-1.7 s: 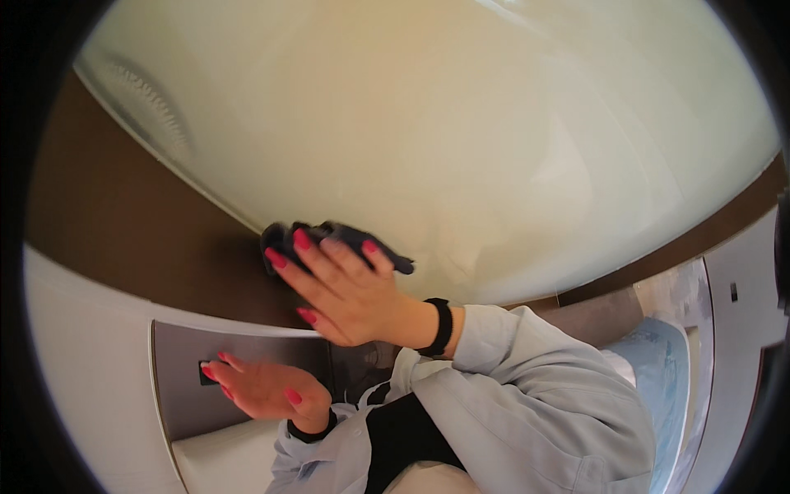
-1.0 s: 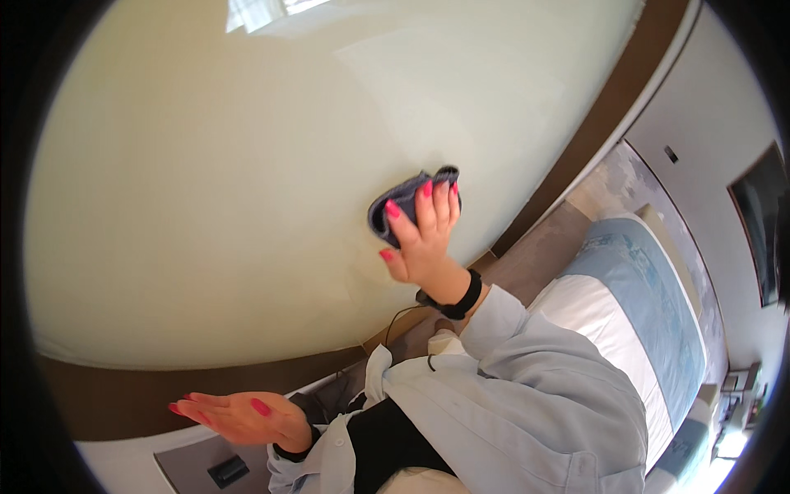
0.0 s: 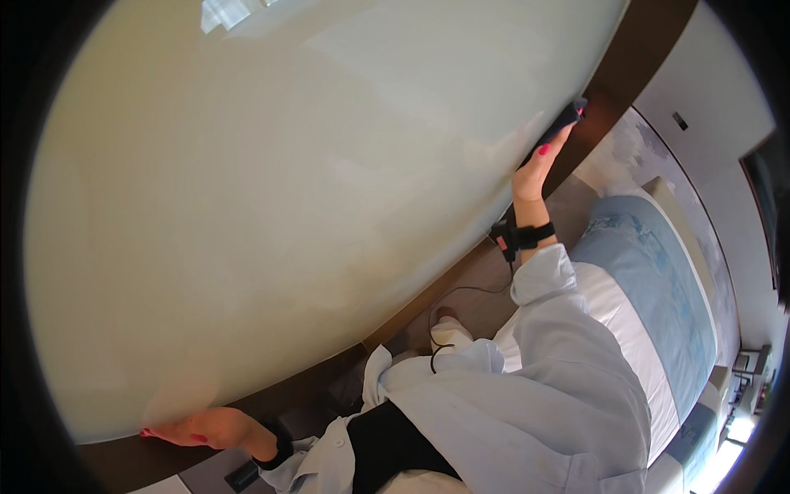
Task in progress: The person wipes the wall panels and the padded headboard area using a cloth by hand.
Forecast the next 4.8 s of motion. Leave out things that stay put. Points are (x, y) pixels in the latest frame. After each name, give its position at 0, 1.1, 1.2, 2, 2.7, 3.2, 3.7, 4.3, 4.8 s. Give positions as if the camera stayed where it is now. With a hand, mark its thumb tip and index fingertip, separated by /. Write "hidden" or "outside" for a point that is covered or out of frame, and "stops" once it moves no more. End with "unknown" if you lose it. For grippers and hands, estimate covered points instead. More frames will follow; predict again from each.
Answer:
dark blue cloth: (558, 127) (270, 380) (284, 368) (541, 144) (545, 140) outside hidden hidden hidden
left hand: (187, 436)/(142, 429) (273, 478)/(213, 477) (269, 469)/(210, 467) (280, 399)/(212, 396) (254, 400)/(182, 392) (256, 413)/(185, 391) (246, 447)/(191, 415) (228, 463)/(194, 466) (219, 474)/(176, 464)
right hand: (545, 148)/(570, 110) (281, 405)/(257, 396) (294, 393)/(269, 385) (515, 166)/(545, 133) (507, 171)/(548, 133) outside unknown

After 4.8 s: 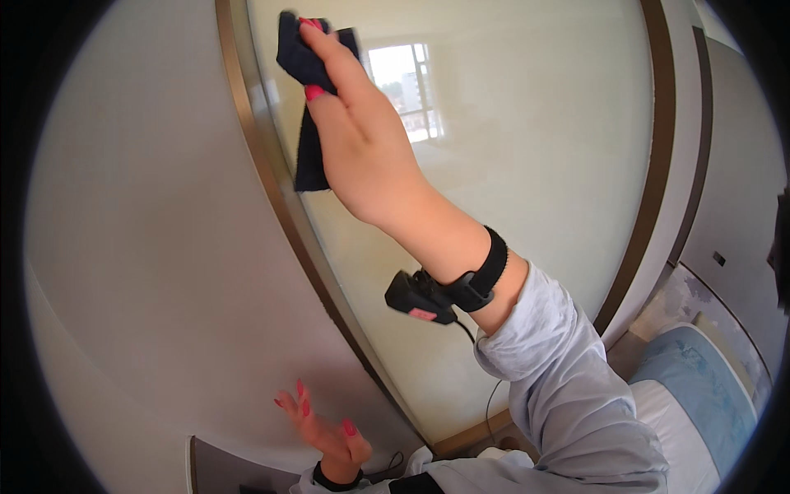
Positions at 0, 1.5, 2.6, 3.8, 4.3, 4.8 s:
dark blue cloth: (315, 86) (374, 373) (413, 422) (344, 315) (400, 396) (410, 402)
left hand: (347, 427)/(298, 392) (369, 437)/(327, 396) (379, 418)/(327, 373) (345, 438)/(304, 400) (349, 433)/(297, 396) (347, 432)/(288, 425)
right hand: (317, 99)/(302, 43) (377, 434)/(362, 374) (415, 454)/(409, 420) (343, 391)/(314, 327) (394, 426)/(374, 412) (411, 434)/(397, 433)

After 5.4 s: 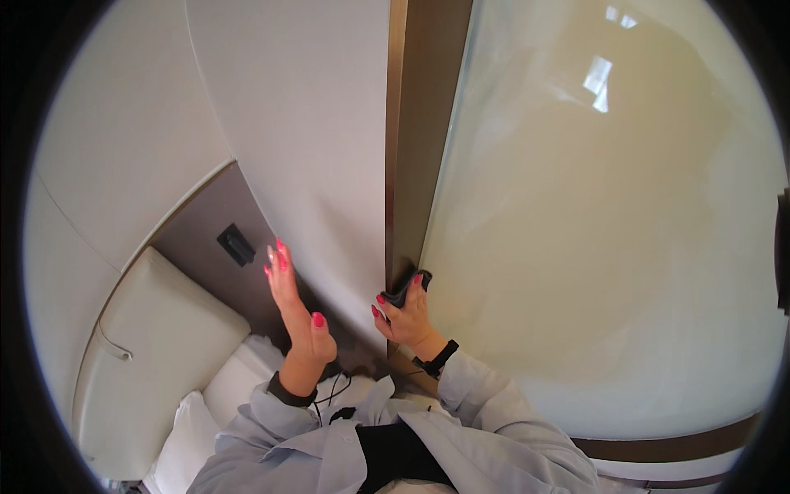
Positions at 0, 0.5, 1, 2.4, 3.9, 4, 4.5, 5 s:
dark blue cloth: (405, 290) outside (425, 243) (300, 317) (339, 108) (356, 127) (318, 127) (343, 128)
left hand: (319, 312)/(282, 253) (362, 266)/(342, 182) (299, 280)/(279, 231) (261, 310)/(307, 290) (384, 154)/(404, 70) (402, 172)/(426, 105) (368, 166)/(387, 122) (355, 128)/(353, 78)
right hand: (375, 308)/(370, 295) (357, 52)/outside (372, 259)/(382, 235) (305, 307)/(302, 279) (373, 298)/(399, 252) (373, 299)/(404, 259) (383, 315)/(394, 280) (380, 313)/(404, 271)

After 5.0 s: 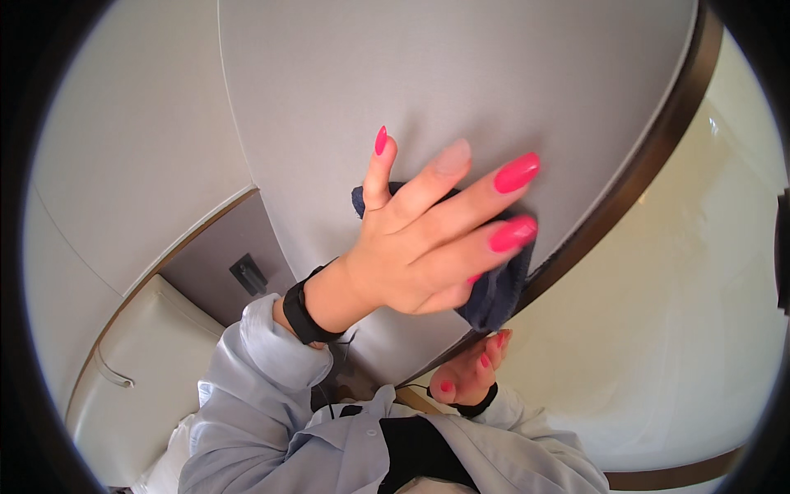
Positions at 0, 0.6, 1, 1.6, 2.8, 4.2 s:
dark blue cloth: (475, 259) (461, 235) (461, 232) (307, 140) (318, 228) (369, 269)
left hand: (476, 251)/(501, 217) (455, 259)/(473, 259) (471, 266)/(508, 252) (300, 125)/(269, 101) (311, 221)/(289, 208) (381, 279)/(348, 248)
right hand: (440, 384)/(477, 358) (431, 365)/(459, 337) (431, 360)/(466, 331) (444, 362)/(484, 337) (457, 383)/(507, 339) (451, 384)/(489, 346)

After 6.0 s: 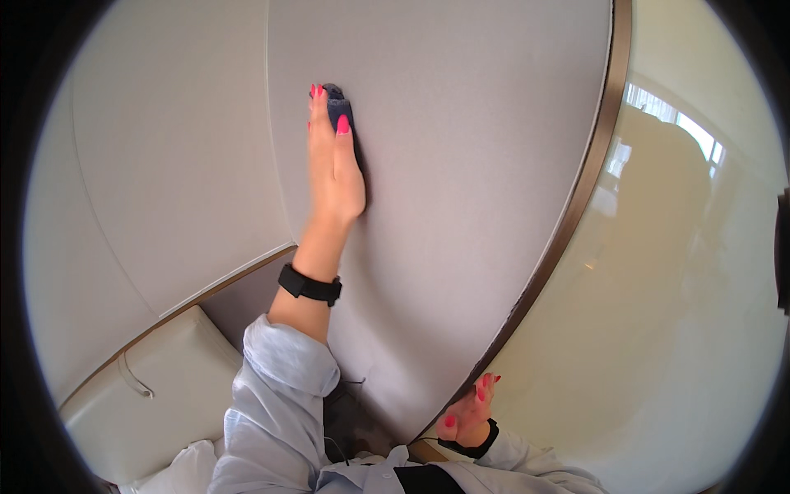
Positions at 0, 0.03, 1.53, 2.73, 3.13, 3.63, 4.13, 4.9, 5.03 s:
dark blue cloth: (342, 123) (347, 123) (505, 231) (461, 322) (348, 238) (375, 304) (363, 311) (402, 341) (443, 382)
left hand: (353, 124)/(330, 86) (360, 128)/(335, 89) (525, 295)/(550, 222) (475, 356)/(481, 317) (354, 259)/(339, 226) (384, 308)/(358, 288) (376, 331)/(362, 304) (413, 354)/(390, 331) (449, 399)/(449, 381)
right hand: (444, 421)/(481, 390) (444, 421)/(481, 390) (449, 426)/(489, 393) (456, 424)/(500, 396) (456, 407)/(486, 369) (486, 405)/(509, 372) (482, 427)/(524, 391) (480, 421)/(517, 382) (475, 431)/(523, 391)

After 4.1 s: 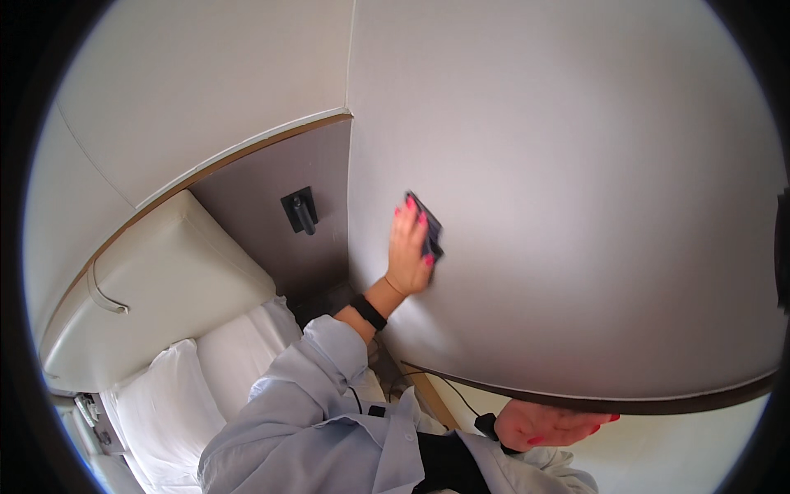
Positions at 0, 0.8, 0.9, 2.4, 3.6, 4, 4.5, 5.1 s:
dark blue cloth: (427, 230) (471, 287) (498, 348) (557, 318) (400, 290) (436, 341) (423, 331) (366, 315)
left hand: (437, 261)/(429, 220) (479, 307)/(460, 271) (496, 368)/(508, 352) (555, 348)/(583, 316) (402, 289)/(387, 271) (422, 319)/(439, 311) (412, 311)/(427, 306) (344, 300)/(369, 289)
right hand: (543, 433)/(600, 412) (551, 434)/(608, 409) (540, 442)/(607, 418) (548, 446)/(617, 434) (554, 438)/(610, 432) (540, 418)/(601, 398) (481, 459)/(511, 466) (413, 328)/(390, 319)

